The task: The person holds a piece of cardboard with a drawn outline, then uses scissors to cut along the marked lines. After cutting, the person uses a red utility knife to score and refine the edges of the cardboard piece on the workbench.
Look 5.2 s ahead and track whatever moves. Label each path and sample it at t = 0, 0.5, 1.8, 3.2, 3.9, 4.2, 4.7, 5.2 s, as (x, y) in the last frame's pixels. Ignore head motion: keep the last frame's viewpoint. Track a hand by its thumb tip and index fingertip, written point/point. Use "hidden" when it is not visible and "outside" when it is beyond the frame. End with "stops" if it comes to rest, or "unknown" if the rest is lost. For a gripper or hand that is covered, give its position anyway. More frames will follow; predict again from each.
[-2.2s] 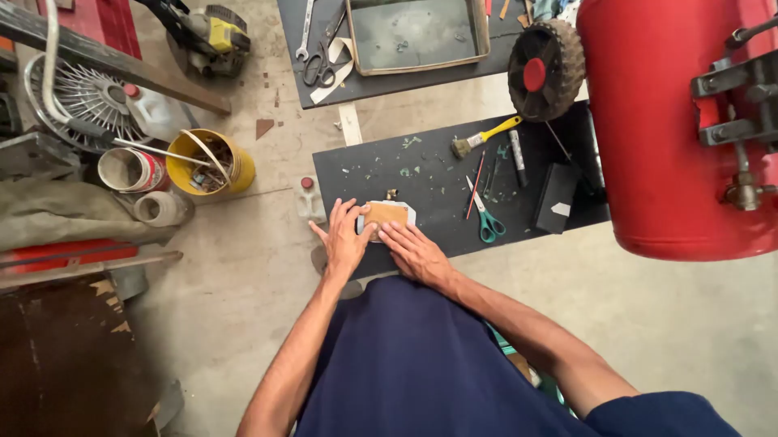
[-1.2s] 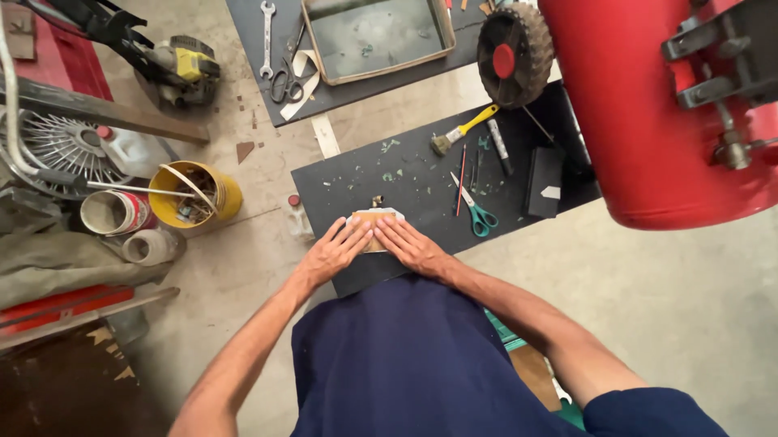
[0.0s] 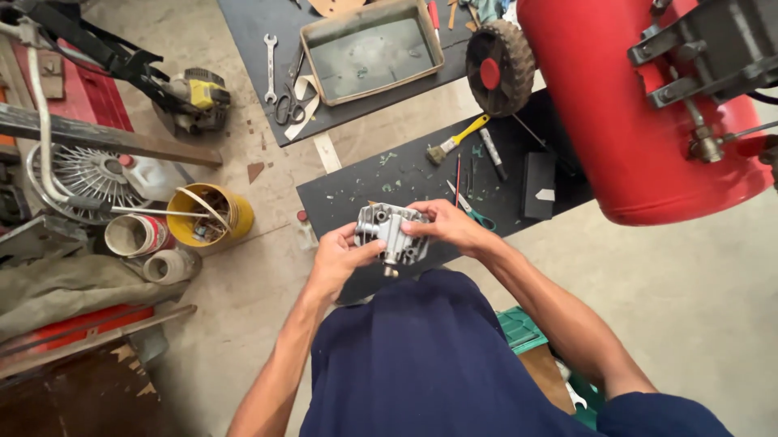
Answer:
brown cardboard piece with outline: (374, 204) (431, 215) (376, 174) (381, 245) (392, 271) (405, 278) (416, 269) (411, 275)
finned metal cylinder head: (393, 234) (489, 264) (411, 167) (388, 207) (400, 223) stops
left hand: (391, 246)/(382, 228) (460, 313)/(445, 260) (363, 202)/(392, 197) (332, 230)/(343, 232) (336, 253)/(356, 260) (346, 260)/(363, 269) (392, 276)/(391, 261) (369, 284)/(375, 263)
right hand: (402, 231)/(396, 223) (500, 267)/(491, 234) (428, 196)/(439, 135) (411, 226)/(403, 198) (395, 235)/(394, 196) (437, 241)/(407, 225) (436, 263)/(431, 248) (444, 255)/(433, 235)

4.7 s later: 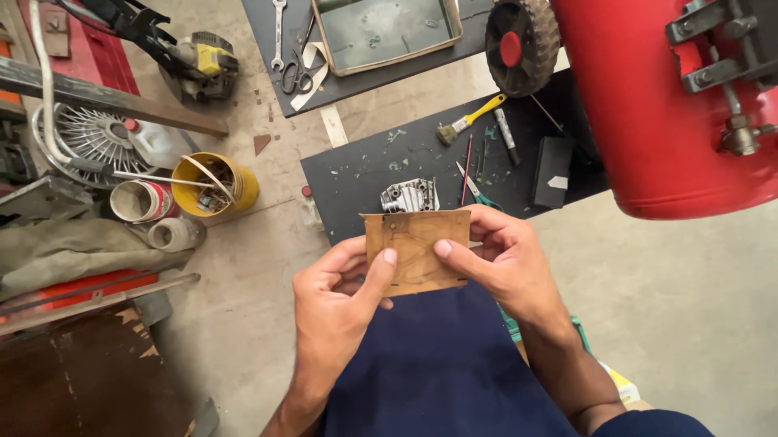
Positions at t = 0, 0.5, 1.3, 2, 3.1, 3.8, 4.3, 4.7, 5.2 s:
brown cardboard piece with outline: (417, 251) (412, 257) (428, 290) (426, 296) (427, 291) (427, 293) (429, 291) (402, 214) (347, 202)
left hand: (391, 257)/(391, 241) (366, 264)/(374, 242) (369, 304)/(369, 287) (363, 304)/(368, 295) (365, 299)/(372, 289) (366, 302)/(373, 293) (369, 303)/(371, 287) (357, 216)/(363, 208) (343, 227)/(342, 224)
right hand: (438, 246)/(434, 230) (448, 238)/(438, 216) (491, 254)/(494, 270) (499, 267)/(503, 283) (496, 258)/(498, 274) (494, 257)/(501, 274) (492, 254)/(484, 232) (447, 194)/(446, 180) (434, 200)/(431, 191)

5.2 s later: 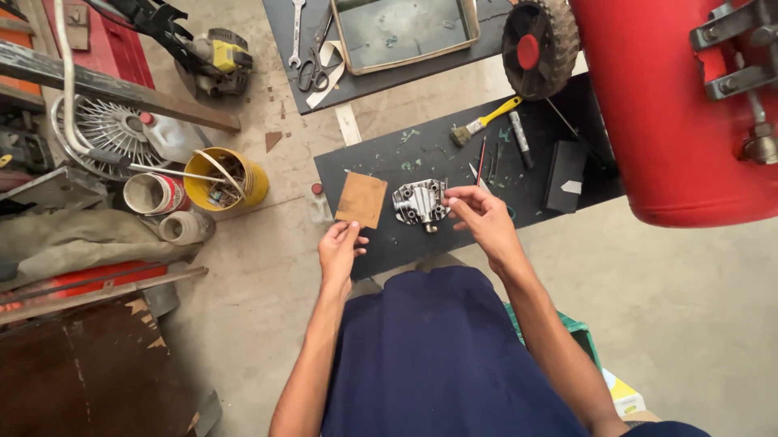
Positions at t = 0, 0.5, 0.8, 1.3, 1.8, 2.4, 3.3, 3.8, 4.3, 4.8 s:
brown cardboard piece with outline: (361, 200) (382, 204) (364, 217) (349, 271) (424, 233) (412, 206) (323, 198) (329, 191) (343, 190) (340, 183)
teal-handled scissors: (483, 186) (483, 186) (483, 186) (483, 186) (483, 186) (483, 186) (490, 207) (491, 216) (481, 170) (479, 142)
left hand: (356, 225)/(355, 222) (375, 239)/(371, 233) (327, 244)/(327, 238) (311, 247)/(314, 243) (400, 212)/(403, 212) (385, 189)/(396, 157) (267, 185)/(321, 121) (269, 195)/(283, 120) (294, 187)/(311, 117) (277, 176)/(313, 98)
right hand: (450, 201)/(447, 192) (404, 209)/(403, 200) (383, 223)/(390, 225) (347, 297)/(356, 277) (418, 260)/(428, 239) (443, 260)/(433, 255) (491, 225)/(497, 211) (490, 237)/(484, 222) (459, 193)/(464, 167) (454, 178)/(456, 135)

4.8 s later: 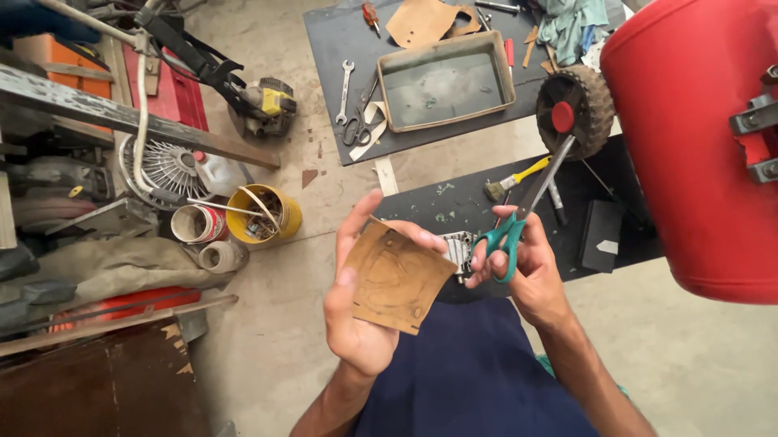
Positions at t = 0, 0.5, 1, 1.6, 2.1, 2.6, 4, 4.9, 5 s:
brown cardboard piece with outline: (399, 276) (411, 293) (431, 314) (435, 306) (418, 240) (426, 261) (437, 275) (453, 286) (454, 287)
teal-handled scissors: (518, 221) (526, 227) (529, 247) (493, 237) (520, 216) (502, 323) (486, 330) (497, 324) (498, 325)
left hand: (348, 272)/(377, 197) (303, 266)/(457, 234) (342, 270)/(445, 243) (386, 229)/(484, 247) (443, 247)/(455, 272) (447, 275)/(440, 254) (461, 290)/(472, 283) (475, 300)/(481, 306) (477, 300)/(477, 318)
right hand: (495, 257)/(495, 213) (515, 280)/(497, 220) (502, 278)/(506, 244) (470, 270)/(478, 231) (476, 236)/(501, 216) (503, 383)/(471, 323) (467, 371)/(470, 331) (477, 367)/(476, 330) (477, 368)/(476, 330)

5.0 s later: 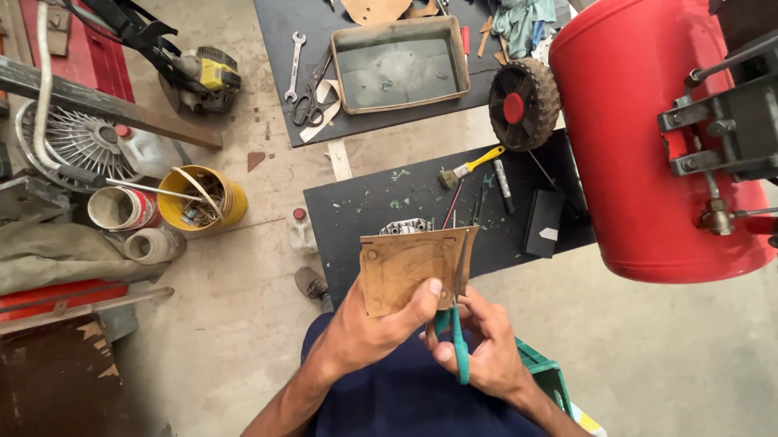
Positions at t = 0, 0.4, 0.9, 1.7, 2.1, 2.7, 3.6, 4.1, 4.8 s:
brown cardboard piece with outline: (412, 271) (408, 273) (417, 277) (450, 237) (454, 229) (448, 235) (374, 251) (390, 253) (307, 238)
teal-handled scissors: (455, 308) (449, 314) (455, 314) (476, 267) (476, 244) (513, 219) (413, 311) (425, 305) (441, 291)
left hand: (435, 284)/(435, 302) (430, 286)/(439, 289) (437, 293)/(447, 290) (467, 261)/(456, 270) (461, 243)/(451, 249) (447, 239)/(444, 247) (382, 260)/(382, 251) (414, 276)/(400, 253) (317, 237)/(346, 254)
right hand: (434, 352)/(432, 314) (424, 348)/(433, 303) (426, 341)/(444, 326) (454, 281)/(456, 269) (463, 253)/(460, 253) (475, 242)/(485, 228) (400, 357)/(392, 317) (414, 355)/(403, 311) (419, 318)/(424, 287)

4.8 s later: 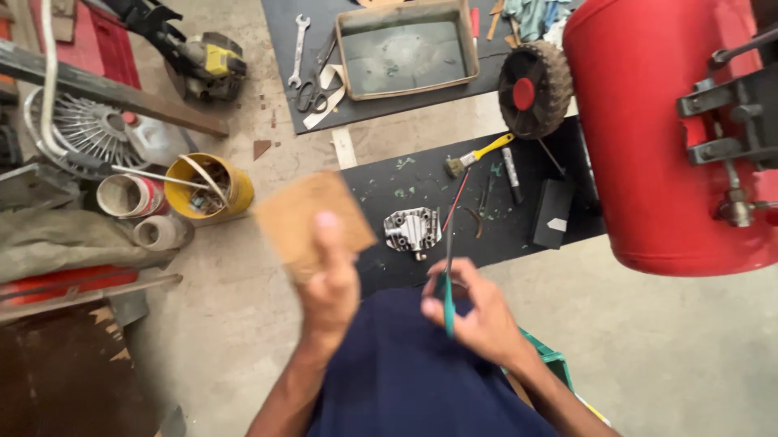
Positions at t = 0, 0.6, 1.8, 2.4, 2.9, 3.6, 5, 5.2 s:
brown cardboard piece with outline: (314, 223) (290, 236) (277, 234) (292, 235) (311, 242) (359, 237) (394, 251) (391, 251)
finned metal cylinder head: (412, 229) (405, 224) (433, 247) (396, 220) (394, 225) (371, 221) stops
teal-handled scissors: (449, 279) (401, 239) (399, 238) (408, 228) (404, 230) (412, 307) (422, 300) (419, 296)
left hand: (323, 223)/(353, 240) (298, 223)/(321, 243) (286, 222)/(309, 235) (314, 239)/(310, 215) (320, 236)/(325, 229) (365, 243)/(367, 239) (398, 254)/(398, 276) (396, 256)/(395, 273)
right hand: (426, 307)/(432, 275) (422, 258)/(402, 223) (405, 247)/(413, 234) (388, 248)/(411, 206) (380, 233)/(411, 205) (401, 353)/(395, 307) (406, 351)/(405, 313) (403, 347)/(412, 313)

